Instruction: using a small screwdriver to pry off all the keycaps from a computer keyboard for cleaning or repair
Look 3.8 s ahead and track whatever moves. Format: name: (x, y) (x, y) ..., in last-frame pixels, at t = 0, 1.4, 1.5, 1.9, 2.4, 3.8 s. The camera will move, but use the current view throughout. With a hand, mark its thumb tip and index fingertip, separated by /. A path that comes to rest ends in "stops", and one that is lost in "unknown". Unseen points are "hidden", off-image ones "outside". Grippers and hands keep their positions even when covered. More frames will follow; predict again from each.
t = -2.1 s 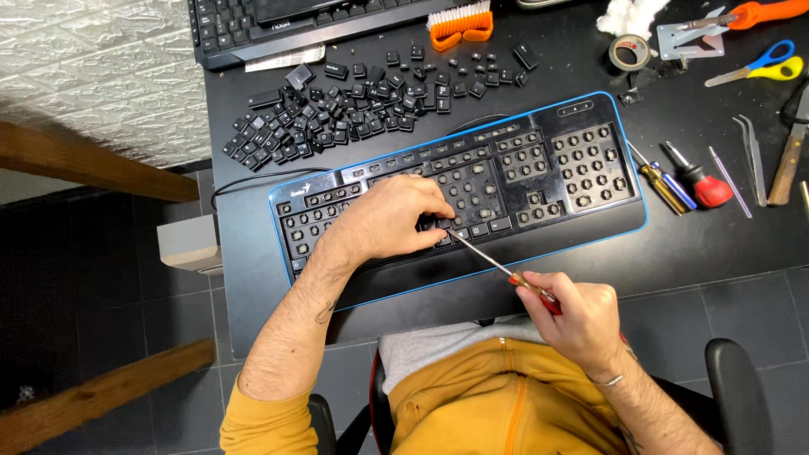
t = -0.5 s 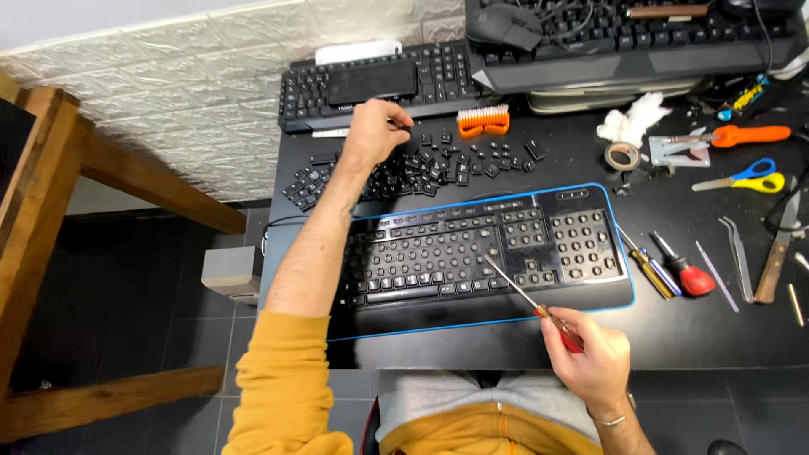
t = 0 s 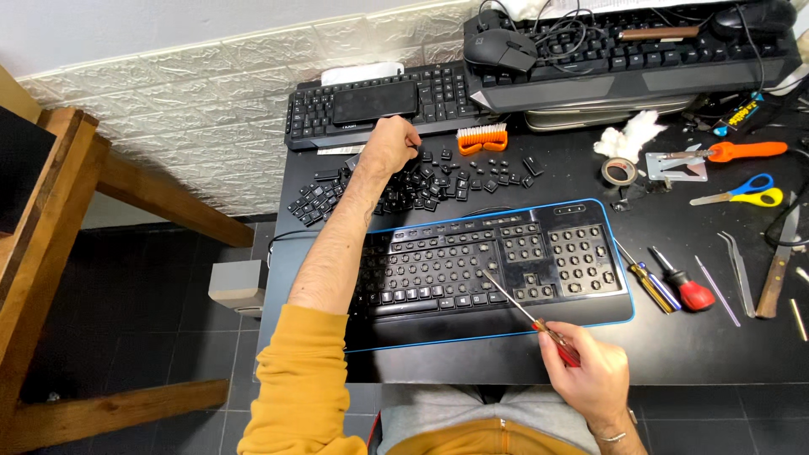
red-handled flathead screwdriver: (530, 317) (543, 308) (541, 306) (488, 346) (477, 337) (483, 341)
left hand: (416, 153)/(419, 146) (431, 276)/(441, 266) (434, 289)/(447, 276) (432, 299)/(449, 298) (435, 299)/(448, 302) (433, 299)/(443, 287)
right hand: (545, 336)/(553, 326) (558, 329)/(565, 322) (558, 328)/(563, 322) (507, 356)/(505, 358) (493, 345)/(488, 346) (499, 360)/(505, 355)

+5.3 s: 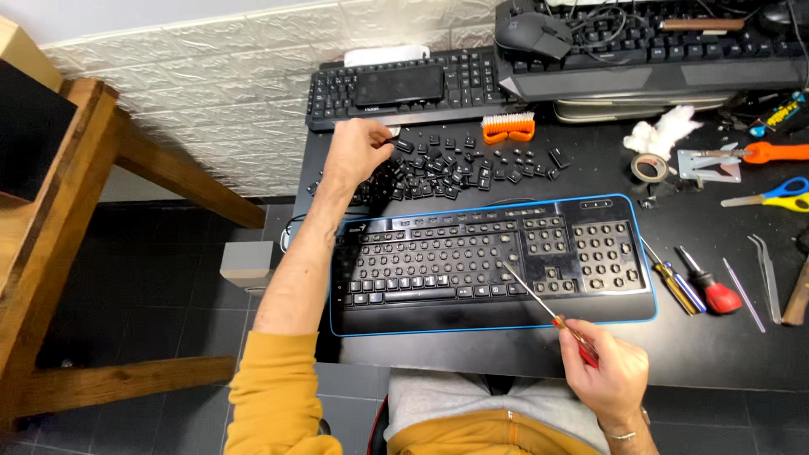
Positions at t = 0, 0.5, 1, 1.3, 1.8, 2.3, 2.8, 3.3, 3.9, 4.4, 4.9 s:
red-handled flathead screwdriver: (550, 312) (552, 313) (553, 312) (552, 313) (552, 314) (498, 329) (489, 324) (491, 329) stops
left hand: (390, 145)/(392, 137) (387, 141)/(397, 143) (388, 136)/(394, 135) (406, 145)/(410, 147) (450, 272)/(457, 258) (439, 292)/(451, 290) (439, 291)/(453, 291) (438, 292)/(452, 279) (440, 287)/(446, 277) stops
right hand: (566, 331)/(572, 324) (568, 331)/(574, 324) (568, 330)/(574, 323) (568, 330)/(574, 324) (570, 329)/(576, 326) (516, 339)/(517, 339) (502, 334)/(503, 332) (503, 343)/(510, 340) (502, 353)/(512, 349) stops

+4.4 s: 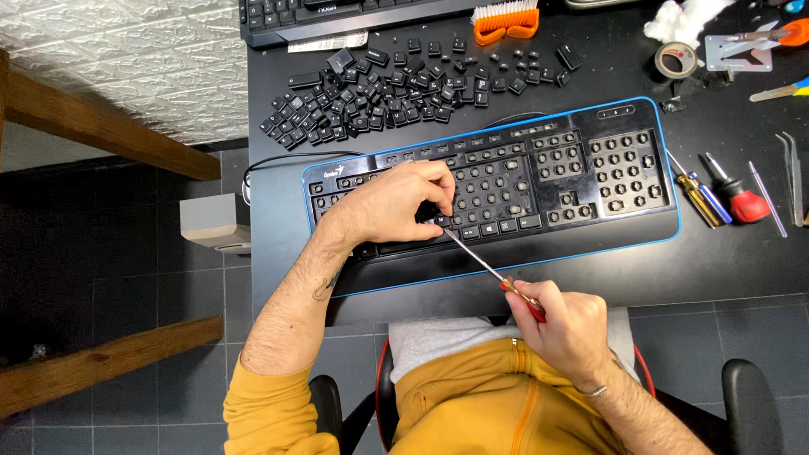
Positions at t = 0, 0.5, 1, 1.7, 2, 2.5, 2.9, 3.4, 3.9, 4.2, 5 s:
red-handled flathead screwdriver: (496, 276) (496, 275) (497, 275) (556, 248) (546, 250) (547, 247) (545, 247) (547, 247) (558, 246) (549, 250) (494, 281)
black keycap 3: (442, 221) (443, 221) (442, 221) (422, 185) (349, 106) (283, 49) hidden hidden hidden hidden hidden
left hand: (439, 231)/(446, 220) (438, 232)/(445, 219) (436, 232)/(443, 219) (418, 192)/(423, 186) (355, 115)/(349, 102) (279, 59)/(283, 44) (301, 56)/(302, 47) (318, 41)/(325, 35) (452, 224)/(482, 199) (445, 232)/(473, 215) (420, 244)/(441, 230)
right hand: (514, 295)/(522, 289) (514, 295)/(524, 287) (513, 295)/(523, 286) (572, 268)/(581, 261) (563, 267)/(574, 260) (562, 266)/(573, 253) (560, 265)/(571, 254) (562, 265)/(573, 255) (577, 264)/(586, 256) (569, 267)/(572, 264) (506, 289)/(502, 286)

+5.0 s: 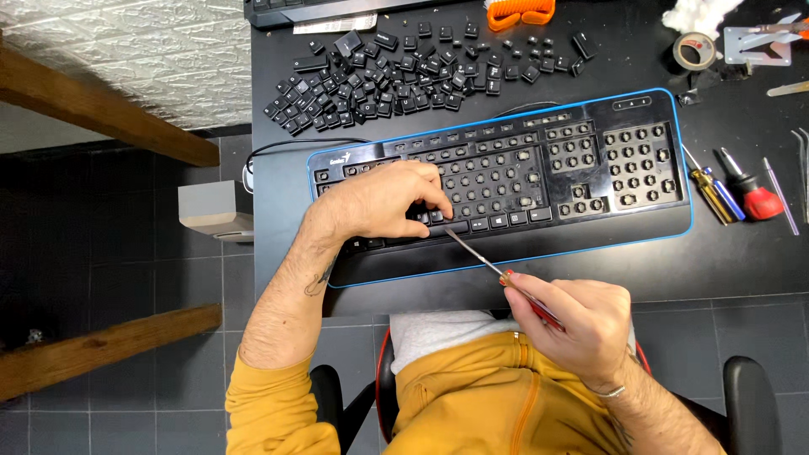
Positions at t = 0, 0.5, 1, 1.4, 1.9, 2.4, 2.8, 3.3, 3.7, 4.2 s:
red-handled flathead screwdriver: (502, 274) (493, 271) (494, 265) (501, 263) (506, 260) (506, 260) (497, 266) (495, 269) (499, 263) (542, 243)
black keycap 4: (437, 216) (437, 216) (434, 217) (434, 217) (436, 216) (437, 216) (436, 216) (437, 214) (435, 212) (406, 166)
left hand: (426, 236)/(447, 221) (425, 235)/(442, 221) (427, 234)/(440, 219) (433, 234)/(439, 211) (434, 233)/(438, 211) (434, 231)/(440, 211) (434, 232)/(440, 210) (435, 228)/(439, 209) (428, 222)/(437, 213) (402, 175)/(412, 165)
right hand: (514, 283)/(511, 279) (504, 280)/(501, 278) (505, 278)/(507, 271) (517, 281)/(514, 271) (521, 277)/(521, 267) (522, 275)/(520, 263) (515, 285)/(519, 273) (516, 283)/(518, 276) (522, 284)/(527, 274) (565, 260)/(569, 251)

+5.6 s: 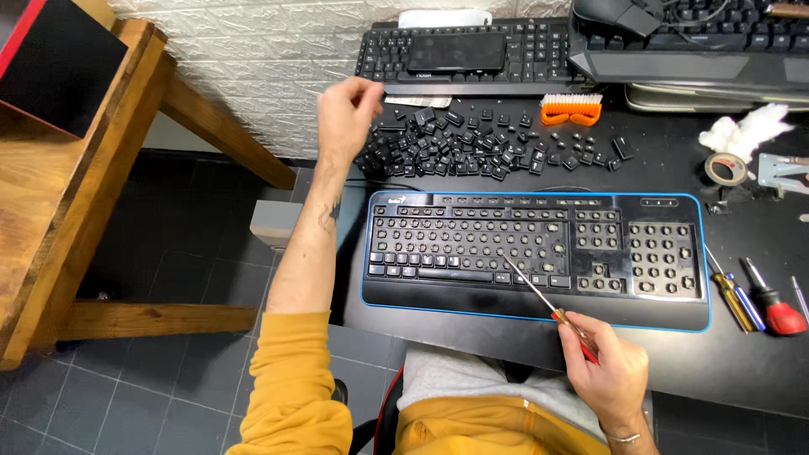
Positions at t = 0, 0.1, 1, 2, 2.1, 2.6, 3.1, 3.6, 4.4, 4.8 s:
red-handled flathead screwdriver: (552, 308) (552, 308) (509, 321) (497, 313) (497, 314) (503, 317) (613, 303) (592, 300) stops
black keycap 5: (454, 262) (454, 262) (454, 262) (454, 258) (455, 257) (455, 255) (464, 198) (481, 105) (512, 100) (516, 109)
left hand: (377, 89)/(384, 93) (404, 111)/(416, 108) (445, 275)/(465, 266) (449, 273)/(457, 253) (450, 273)/(459, 253) (454, 269)/(460, 251) (467, 211)/(470, 198) (486, 115)/(488, 101) (511, 98)/(517, 103) (497, 106)/(520, 109)
right hand: (565, 327)/(575, 317) (566, 327)/(575, 317) (528, 335)/(524, 328) (510, 334)/(514, 330) (506, 338)/(514, 331) (519, 338)/(522, 330) (627, 327)/(632, 319) (606, 325)/(616, 314) stops

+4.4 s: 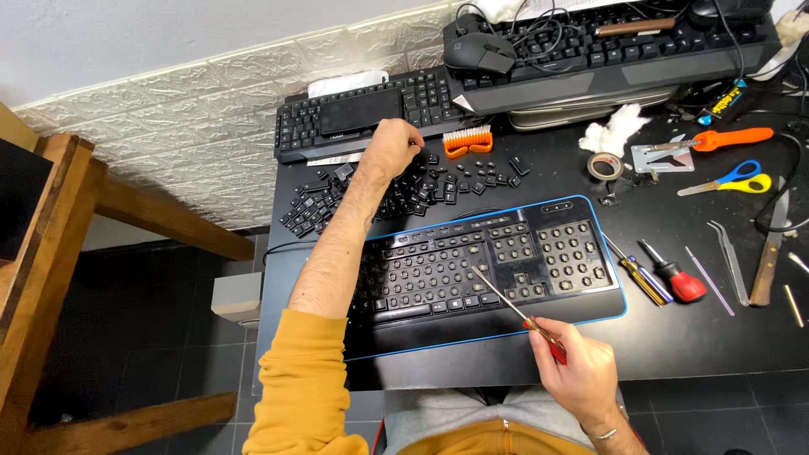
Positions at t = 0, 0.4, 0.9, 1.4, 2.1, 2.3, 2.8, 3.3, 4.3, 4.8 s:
red-handled flathead screwdriver: (520, 315) (522, 313) (524, 313) (524, 315) (523, 317) (459, 352) (410, 346) (411, 343) (449, 346) (565, 306)
black keycap 6: (380, 305) (380, 305) (380, 305) (380, 305) (380, 305) (380, 305) (380, 305) (382, 303) (383, 297) (377, 249)
left hand: (416, 145)/(423, 147) (405, 154)/(426, 152) (412, 155)/(424, 150) (406, 144)/(379, 172) (369, 315)/(386, 308) (373, 318)/(387, 314) (375, 315)/(389, 311) (374, 315)/(386, 308) (378, 310)/(383, 294) (379, 257)/(379, 252)
right hand: (536, 334)/(541, 323) (537, 335)/(544, 322) (538, 333)/(545, 322) (537, 335)/(545, 322) (539, 329)/(538, 324) (479, 359)/(475, 355) (421, 354)/(416, 349) (420, 355)/(420, 349) (461, 359)/(462, 344) (569, 325)/(584, 315)

